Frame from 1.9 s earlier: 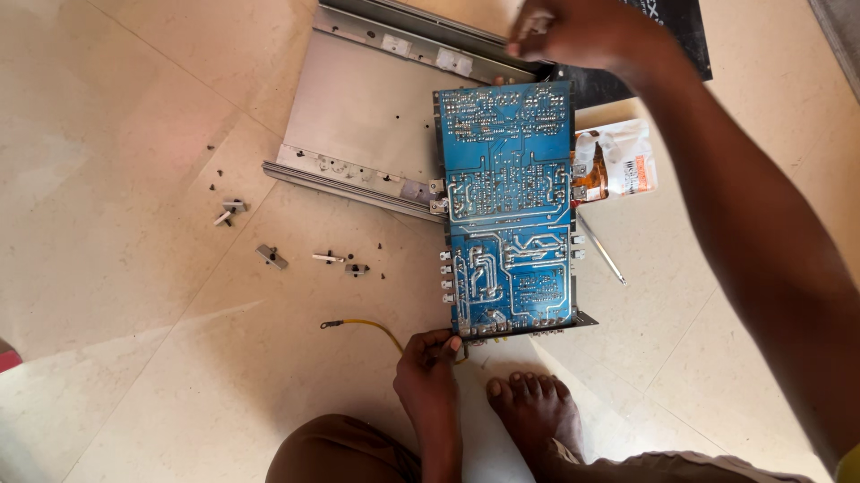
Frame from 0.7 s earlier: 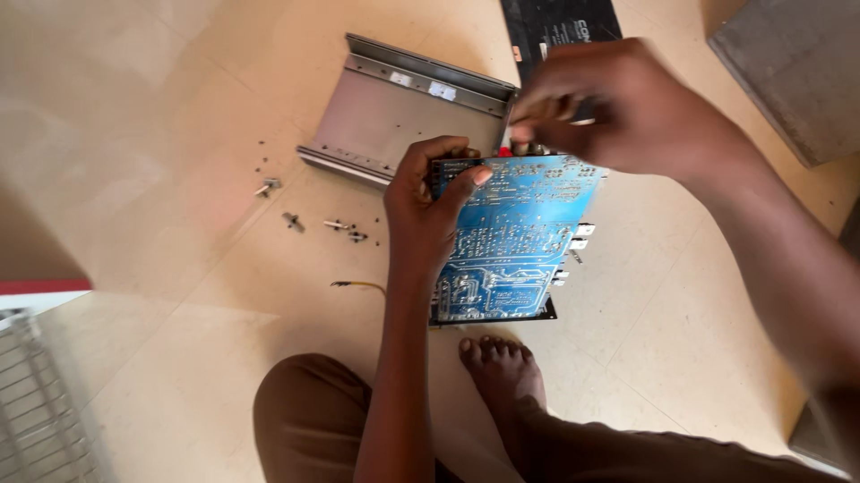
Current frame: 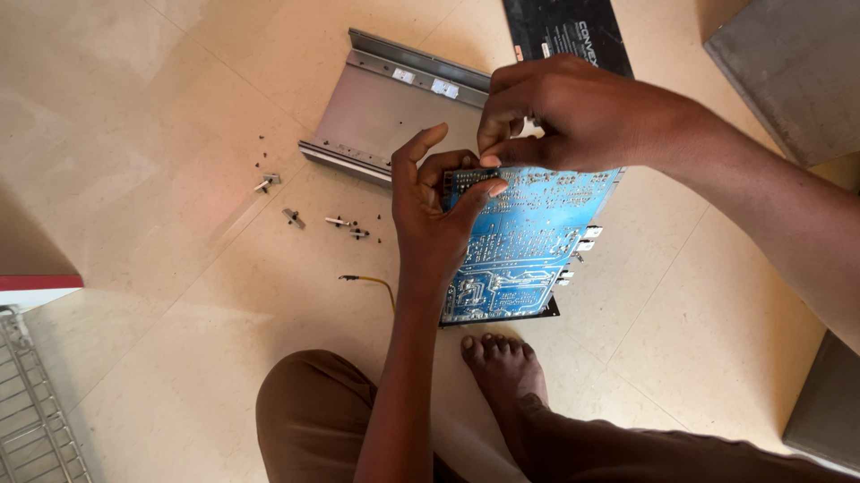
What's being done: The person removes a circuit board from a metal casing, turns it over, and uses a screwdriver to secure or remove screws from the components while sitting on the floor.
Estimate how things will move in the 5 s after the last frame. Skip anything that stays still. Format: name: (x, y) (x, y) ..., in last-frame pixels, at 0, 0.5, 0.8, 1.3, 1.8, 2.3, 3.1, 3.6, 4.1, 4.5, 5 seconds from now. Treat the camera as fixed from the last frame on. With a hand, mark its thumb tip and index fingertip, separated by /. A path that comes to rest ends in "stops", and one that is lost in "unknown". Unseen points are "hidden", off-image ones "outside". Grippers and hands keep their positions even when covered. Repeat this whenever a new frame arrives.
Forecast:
blue circuit board with black end plate and yellow wire: (517, 241) (529, 245) (536, 252) (533, 259) (525, 272) (545, 267) (513, 264) (530, 265) (516, 267) (533, 270) (512, 269)
left hand: (502, 185)/(444, 128) (500, 193)/(458, 148) (515, 223)/(462, 166) (532, 272)/(467, 192) (535, 274)/(473, 210) (551, 279)/(481, 204) (533, 277)/(472, 203) (530, 271)/(468, 211) (527, 274)/(467, 208) (540, 275)/(482, 198) (533, 283)/(473, 199)
right hand: (491, 164)/(493, 150) (495, 172)/(495, 162) (517, 184)/(497, 169) (589, 241)/(531, 247) (569, 266)/(533, 271) (611, 253)/(542, 259) (555, 250)/(522, 238) (583, 259)/(522, 250) (570, 267)/(535, 250) (561, 258)/(532, 233) (561, 244)/(534, 232)

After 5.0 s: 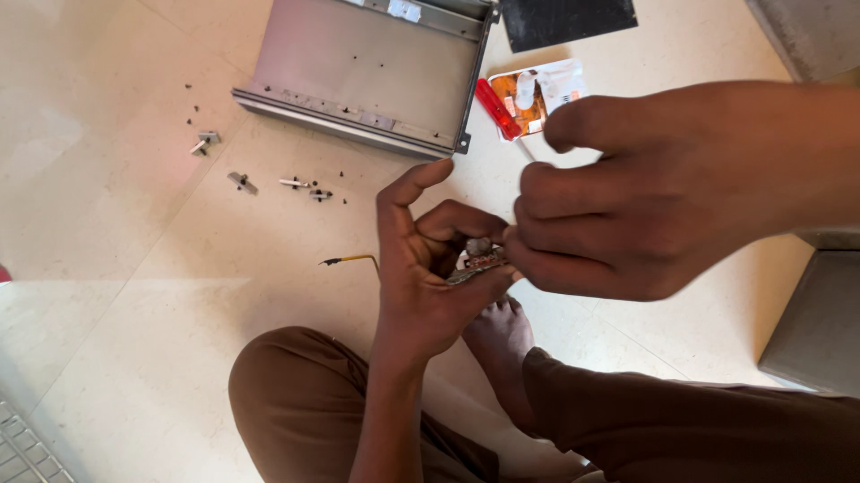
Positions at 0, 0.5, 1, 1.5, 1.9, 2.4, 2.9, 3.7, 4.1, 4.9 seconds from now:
blue circuit board with black end plate and yellow wire: (494, 260) (509, 263) (489, 277) (489, 267) (488, 260) (480, 261) (506, 256) (485, 244) (571, 223) (577, 229)
left hand: (519, 270)/(441, 167) (534, 268)/(461, 169) (532, 273)/(446, 166) (526, 266)/(451, 176) (523, 259)/(451, 172) (520, 255)/(449, 173) (527, 249)/(444, 169) (514, 244)/(431, 162) (524, 250)/(447, 174) (523, 253)/(453, 173)
right hand: (556, 233)/(522, 218) (566, 186)/(562, 169) (550, 277)/(520, 238) (539, 267)/(482, 243) (509, 253)/(468, 233) (497, 247)/(494, 222) (498, 235)/(483, 193) (510, 233)/(483, 206) (701, 166)/(694, 134) (713, 208)/(678, 188)

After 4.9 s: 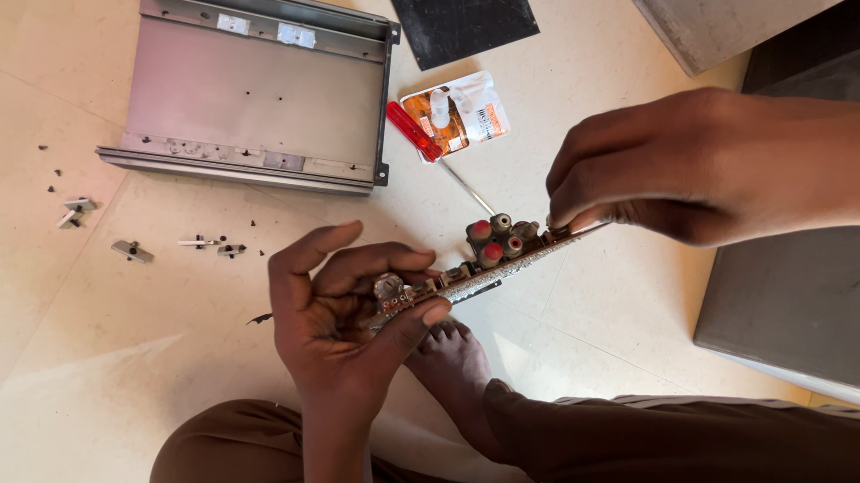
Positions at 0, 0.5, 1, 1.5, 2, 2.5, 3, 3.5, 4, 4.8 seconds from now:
blue circuit board with black end plate and yellow wire: (486, 272) (481, 276) (482, 284) (480, 284) (477, 286) (467, 282) (464, 275) (467, 273) (479, 268) (474, 274)
left hand: (436, 303)/(351, 227) (440, 307)/(382, 250) (434, 307)/(384, 255) (430, 298)/(363, 268) (436, 320)/(375, 282) (427, 308)/(366, 280) (422, 292)/(363, 264) (425, 299)/(366, 266) (440, 289)/(386, 253) (439, 294)/(384, 256)
right hand: (608, 240)/(576, 222) (608, 223)/(564, 210) (601, 252)/(553, 234) (621, 242)/(555, 228) (587, 269)/(564, 249) (589, 239)/(552, 227) (595, 209)/(568, 200) (563, 236)/(534, 202) (557, 230)/(535, 192) (540, 250)/(532, 211)

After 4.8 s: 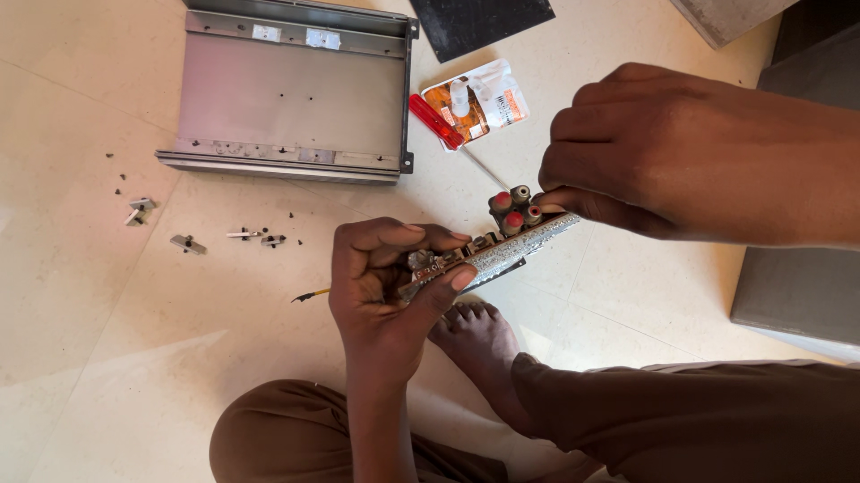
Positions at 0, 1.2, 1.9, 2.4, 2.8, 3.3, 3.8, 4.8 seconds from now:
blue circuit board with black end plate and yellow wire: (500, 251) (508, 253) (510, 252) (502, 257) (504, 257) (506, 254) (518, 250) (523, 254)
right hand: (566, 224)/(556, 187) (623, 198)/(603, 172) (625, 208)/(580, 184) (637, 202)/(590, 184) (601, 216)/(569, 178) (588, 214)/(604, 185) (611, 212)/(620, 181) (637, 211)/(611, 183)

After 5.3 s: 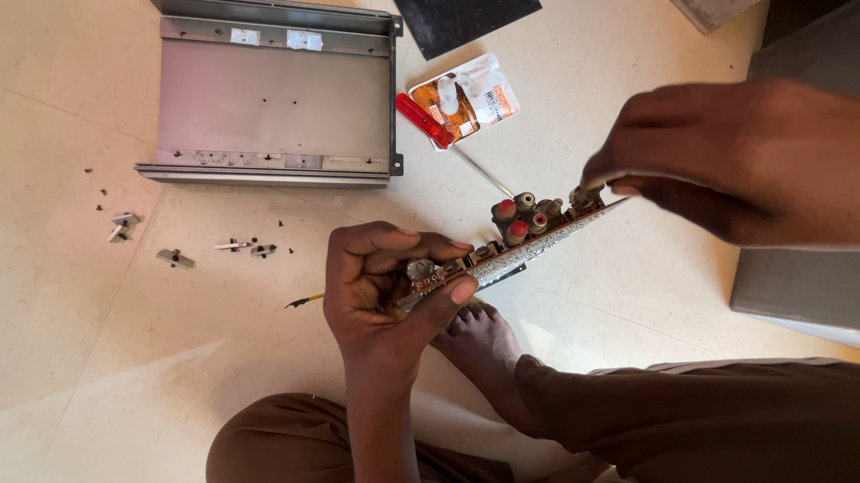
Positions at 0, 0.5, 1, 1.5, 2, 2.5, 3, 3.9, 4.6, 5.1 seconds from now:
blue circuit board with black end plate and yellow wire: (511, 255) (503, 263) (507, 261) (512, 258) (510, 262) (519, 261) (519, 261) (526, 261) (521, 258) (538, 265)
left hand: (467, 284)/(404, 241) (459, 294)/(395, 253) (461, 294)/(398, 250) (466, 289)/(403, 244) (464, 289)/(403, 247) (470, 289)/(411, 241) (475, 283)/(416, 239) (476, 287)/(416, 242) (472, 287)/(411, 241) (485, 283)/(418, 239)
right hand: (623, 211)/(586, 180) (641, 195)/(581, 182) (644, 199)/(589, 183) (656, 182)/(624, 166) (637, 210)/(592, 197) (636, 218)/(603, 202) (657, 198)/(609, 179) (637, 182)/(617, 162) (625, 201)/(607, 183) (645, 168)/(620, 149)

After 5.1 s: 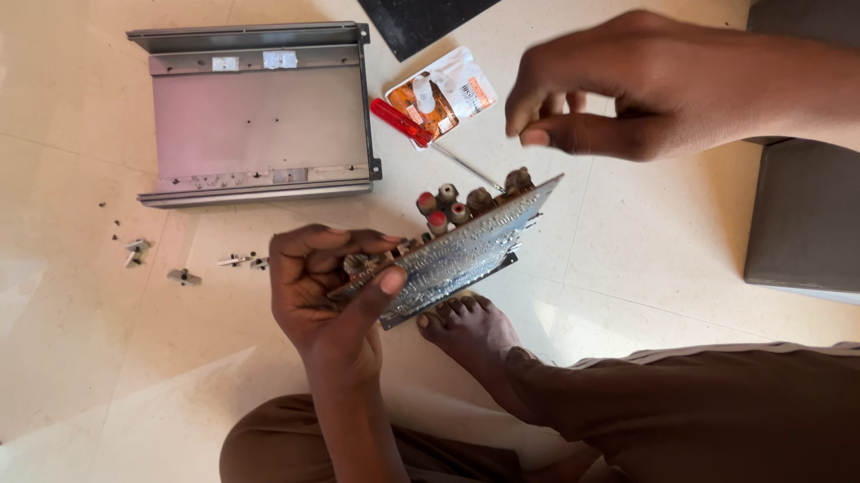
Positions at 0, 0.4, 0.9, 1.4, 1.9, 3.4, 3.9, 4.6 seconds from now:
blue circuit board with black end plate and yellow wire: (454, 250) (475, 260) (475, 224) (472, 254) (485, 146) (213, 136) (244, 161) (267, 153)
left hand: (400, 271)/(333, 236) (420, 280)/(356, 250) (435, 250)/(361, 231) (458, 366)/(344, 325) (279, 235)/(360, 221) (59, 71)/(69, 108) (122, 112)/(126, 142) (155, 117)/(159, 143)
right hand: (549, 141)/(524, 125) (551, 86)/(528, 72) (543, 187)/(507, 120) (575, 260)/(539, 224) (570, 222)/(545, 209) (480, 118)/(480, 101) (541, 75)/(548, 66) (542, 70)/(546, 67)

